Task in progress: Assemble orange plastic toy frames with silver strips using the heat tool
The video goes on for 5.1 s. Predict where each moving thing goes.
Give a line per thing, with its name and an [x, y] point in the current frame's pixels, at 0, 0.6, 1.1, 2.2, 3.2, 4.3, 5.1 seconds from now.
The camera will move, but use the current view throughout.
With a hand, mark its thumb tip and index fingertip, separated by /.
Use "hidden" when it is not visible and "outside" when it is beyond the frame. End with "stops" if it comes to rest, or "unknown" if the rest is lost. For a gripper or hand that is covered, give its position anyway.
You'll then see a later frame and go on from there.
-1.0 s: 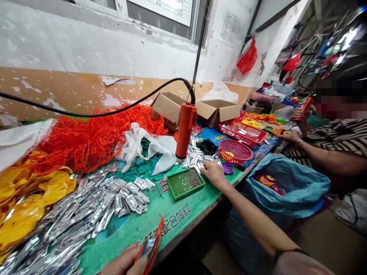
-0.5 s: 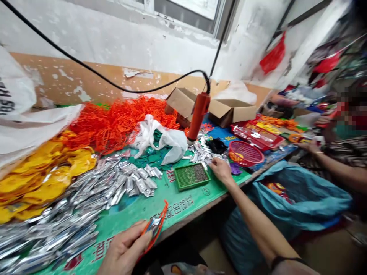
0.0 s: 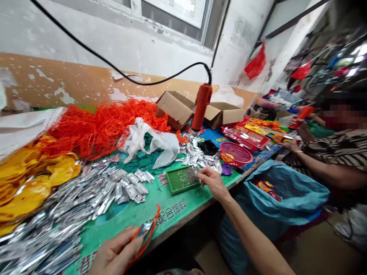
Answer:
orange plastic toy frame: [147, 233] [148, 232] [162, 229] [174, 242] [175, 241] [175, 242] [181, 242]
small silver strip: [197, 174] [169, 204] [165, 207] [165, 220] [165, 219] [165, 219] hidden
right hand: [198, 170]/[202, 175] [171, 207]/[174, 207] [167, 209]/[170, 209] [170, 221]/[164, 216] [169, 220]/[163, 215] [169, 223]/[162, 215] [168, 239]/[163, 223]

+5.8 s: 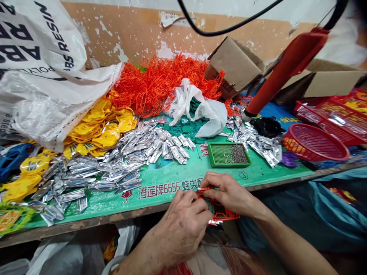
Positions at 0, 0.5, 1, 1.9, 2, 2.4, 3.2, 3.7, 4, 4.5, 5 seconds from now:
orange plastic toy frame: [220, 209] [214, 207] [217, 208] [194, 179] [195, 177] [192, 172] [200, 173] [202, 173] [203, 171] stops
orange corded electric tool: [284, 73] [284, 73] [284, 73] [284, 73] [284, 73] [287, 49] [275, 108] [273, 108] [275, 107] [305, 123] [289, 126]
left hand: [207, 221]/[208, 225] [197, 213]/[205, 220] [207, 217]/[211, 225] [196, 181]/[201, 181] [196, 177]/[200, 182] [195, 172]/[197, 176] [204, 172]/[206, 172] [205, 171]/[208, 176] [206, 173]/[207, 184] stops
right hand: [202, 190]/[203, 196] [205, 190]/[205, 191] [203, 193]/[207, 185] [297, 103]/[333, 87] [280, 94]/[321, 71] [248, 79]/[254, 67] [240, 122]/[244, 123] [238, 123]/[243, 125] [240, 122]/[249, 121] [259, 144]/[287, 118] [237, 150]/[261, 125]

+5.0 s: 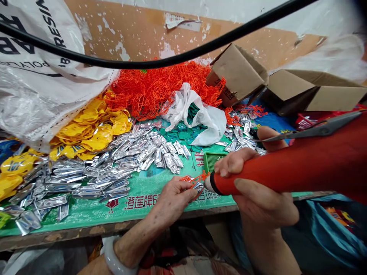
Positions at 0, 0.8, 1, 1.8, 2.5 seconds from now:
orange plastic toy frame: [194, 184] [194, 185] [193, 189] [192, 191] [192, 185]
orange corded electric tool: [292, 163] [287, 159] [293, 160] [313, 152] [293, 130]
left hand: [198, 190]/[197, 201] [198, 190]/[197, 202] [196, 192]/[198, 204] [198, 193]/[194, 204] [195, 182]/[193, 188]
right hand: [230, 176]/[259, 152] [218, 176]/[236, 151] [212, 178]/[220, 167] [216, 175]/[226, 171] [244, 139]/[250, 140]

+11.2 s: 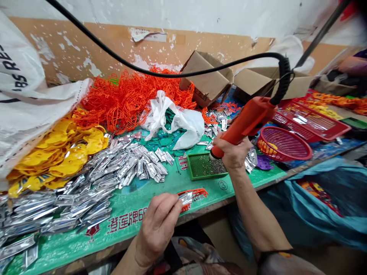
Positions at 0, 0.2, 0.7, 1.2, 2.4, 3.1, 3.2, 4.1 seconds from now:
orange plastic toy frame: [192, 199] [190, 205] [184, 207] [186, 201] [183, 205] [183, 203] [182, 202] [184, 206]
small silver strip: [186, 198] [183, 197] [173, 192] [181, 200] [183, 203] [182, 201] [182, 200] [179, 200]
orange corded electric tool: [243, 127] [248, 122] [274, 97] [269, 112] [248, 131] [224, 134] [223, 134] [208, 139]
left hand: [173, 210]/[184, 204] [170, 205]/[180, 202] [171, 197]/[172, 199] [171, 207]/[180, 205] [175, 216]/[182, 208] [173, 214]/[180, 206] [172, 213]/[179, 205] [171, 214]/[177, 204]
right hand: [214, 138]/[222, 136] [217, 135]/[226, 132] [218, 132]/[230, 129] [217, 148]/[226, 143] [197, 178]/[202, 170] [178, 181]/[187, 174] [177, 180]/[186, 172] [179, 174]/[180, 141]

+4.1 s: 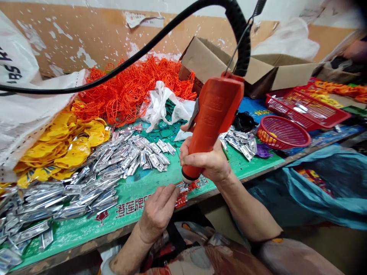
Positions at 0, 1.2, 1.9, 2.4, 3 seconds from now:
orange plastic toy frame: [186, 192] [185, 192] [176, 181] [180, 180] [183, 183]
small silver strip: [182, 186] [174, 179] [173, 176] [179, 178] [181, 181]
orange corded electric tool: [210, 125] [241, 100] [253, 103] [242, 109] [241, 110]
left hand: [174, 198]/[180, 190] [176, 182]/[176, 183] [164, 184]/[171, 182] [170, 188]/[177, 185] [171, 189]/[177, 187]
right hand: [182, 159]/[182, 128] [200, 131]/[207, 129] [222, 119]/[229, 117] [217, 122]/[224, 118] [215, 123]/[223, 121]

